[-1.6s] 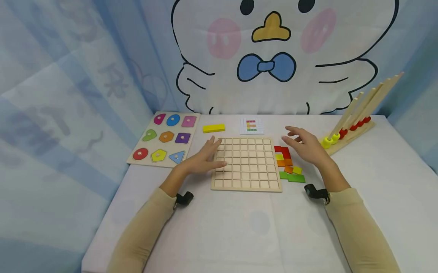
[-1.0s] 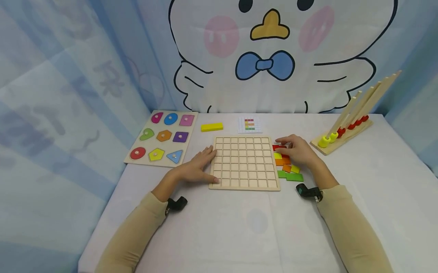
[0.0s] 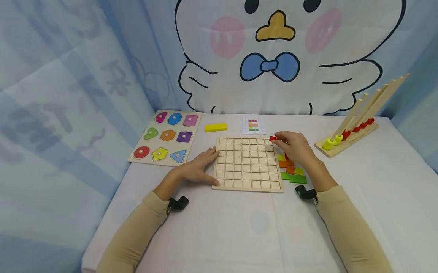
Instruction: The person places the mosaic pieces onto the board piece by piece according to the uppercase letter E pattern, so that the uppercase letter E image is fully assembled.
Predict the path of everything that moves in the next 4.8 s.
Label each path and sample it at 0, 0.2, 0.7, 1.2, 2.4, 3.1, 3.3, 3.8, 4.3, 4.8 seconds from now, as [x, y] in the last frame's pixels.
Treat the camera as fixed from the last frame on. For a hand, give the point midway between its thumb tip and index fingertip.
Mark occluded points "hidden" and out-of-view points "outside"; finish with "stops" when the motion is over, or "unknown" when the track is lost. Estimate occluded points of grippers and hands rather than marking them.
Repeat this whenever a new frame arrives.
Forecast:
red square tile: [274, 139] [266, 138] [247, 135] [239, 140] [238, 145] stops
right hand: [274, 139] [266, 139] [248, 138] [239, 142] [238, 146] [238, 146] [238, 144] [252, 137] [271, 132] [281, 137]

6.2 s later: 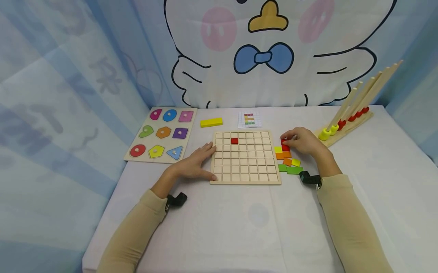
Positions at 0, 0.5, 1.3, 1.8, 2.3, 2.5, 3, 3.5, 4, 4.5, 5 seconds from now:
red square tile: [285, 142] [285, 141] [282, 133] [275, 131] [264, 130] [257, 129] [247, 128] [244, 135] [244, 140] stops
right hand: [282, 140] [283, 139] [282, 131] [277, 131] [266, 130] [259, 130] [250, 129] [246, 135] [245, 139] stops

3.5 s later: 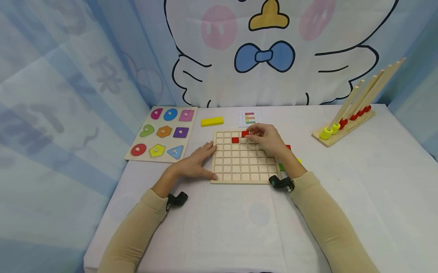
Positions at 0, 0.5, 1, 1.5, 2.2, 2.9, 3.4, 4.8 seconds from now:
right hand: [247, 135] [246, 139] [245, 140] [245, 140] [245, 140] [256, 129] [271, 131] [284, 145]

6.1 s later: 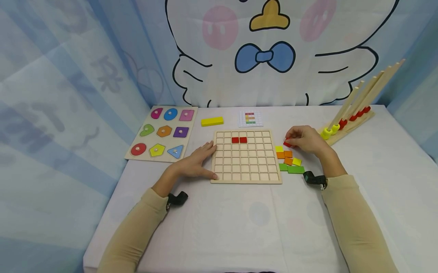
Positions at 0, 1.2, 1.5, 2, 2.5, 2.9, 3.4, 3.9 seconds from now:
red square tile: [287, 143] [266, 127] [260, 127] [252, 129] [252, 137] stops
right hand: [286, 140] [268, 128] [261, 127] [254, 130] [252, 136] stops

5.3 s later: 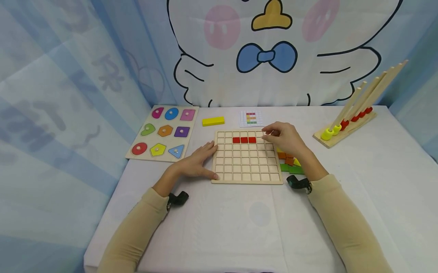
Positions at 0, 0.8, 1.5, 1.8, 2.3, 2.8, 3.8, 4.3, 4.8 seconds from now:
yellow square tile: [279, 150] [279, 150] [280, 149] [280, 149] [280, 147] [283, 144] [278, 136] [271, 134] [259, 132]
right hand: [264, 134] [279, 138] [280, 147] [281, 147] [280, 145] [282, 144] [279, 135] [273, 134] [262, 131]

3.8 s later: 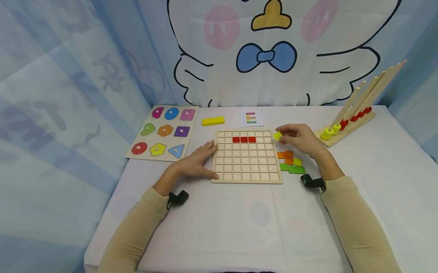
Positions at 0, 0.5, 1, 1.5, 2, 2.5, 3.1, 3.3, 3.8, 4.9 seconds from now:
yellow square tile: [278, 136] [271, 134] [259, 131] [247, 127] [242, 131] [237, 141] [237, 146] stops
right hand: [279, 134] [273, 134] [261, 130] [250, 128] [244, 133] [240, 141] [239, 146] [239, 146] [238, 146] [246, 138]

